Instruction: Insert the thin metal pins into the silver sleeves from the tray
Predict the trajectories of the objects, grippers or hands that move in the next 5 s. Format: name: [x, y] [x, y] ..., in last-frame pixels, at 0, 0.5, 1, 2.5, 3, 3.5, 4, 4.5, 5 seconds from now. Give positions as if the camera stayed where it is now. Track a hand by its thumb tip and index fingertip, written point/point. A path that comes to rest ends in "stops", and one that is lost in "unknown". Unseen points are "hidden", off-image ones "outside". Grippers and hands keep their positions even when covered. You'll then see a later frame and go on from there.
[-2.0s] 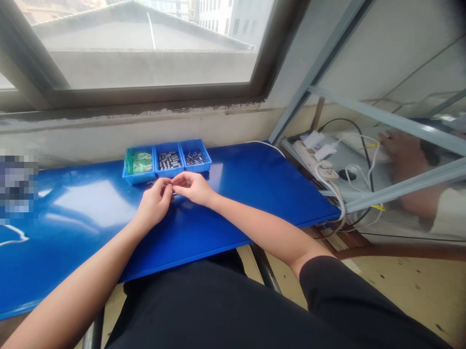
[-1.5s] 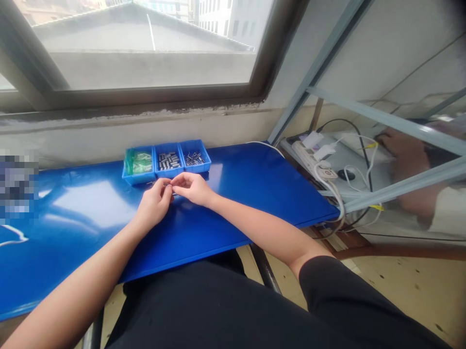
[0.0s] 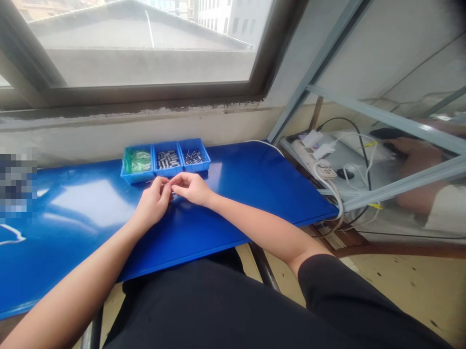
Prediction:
left hand: [171, 185]/[171, 187] [171, 185]/[171, 188] [170, 186]/[170, 189] [170, 187]/[171, 186] [171, 189]/[170, 185] [172, 192]/[171, 192] [172, 194]/[169, 193] [172, 187]/[168, 184] [176, 189]/[172, 176]
right hand: [172, 189]/[170, 186] [172, 189]/[170, 187] [171, 189]/[170, 186] [170, 191]/[171, 183] [170, 194]/[171, 183] [167, 203]/[168, 191] [166, 203]/[165, 187] [169, 187]/[170, 182] [173, 182]/[173, 176]

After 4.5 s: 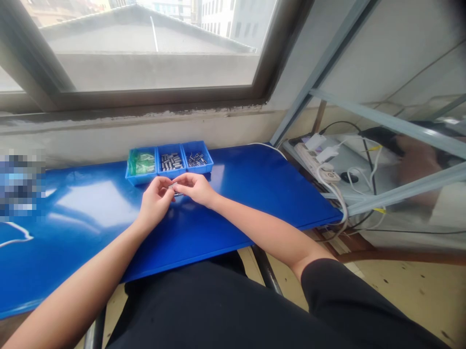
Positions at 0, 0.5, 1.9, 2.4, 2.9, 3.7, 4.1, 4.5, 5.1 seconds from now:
left hand: [175, 189]/[171, 185] [179, 191]/[175, 177] [174, 185]/[175, 188] [175, 185]/[176, 189] [177, 186]/[177, 186] [181, 188]/[178, 188] [178, 187]/[179, 194] [178, 187]/[176, 184] [179, 188]/[177, 185]
right hand: [172, 189]/[173, 184] [176, 184]/[176, 177] [174, 182]/[176, 180] [175, 183]/[176, 181] [175, 182]/[177, 181] [173, 181]/[180, 189] [176, 181]/[178, 184] stops

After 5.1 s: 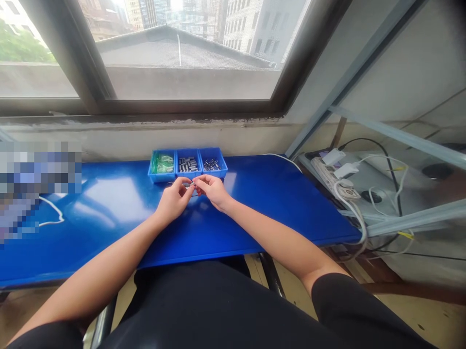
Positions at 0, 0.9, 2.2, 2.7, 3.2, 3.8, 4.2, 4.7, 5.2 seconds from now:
left hand: [194, 189]/[192, 186] [185, 183]/[186, 189] [195, 191]/[193, 190] [191, 189]/[190, 187] stops

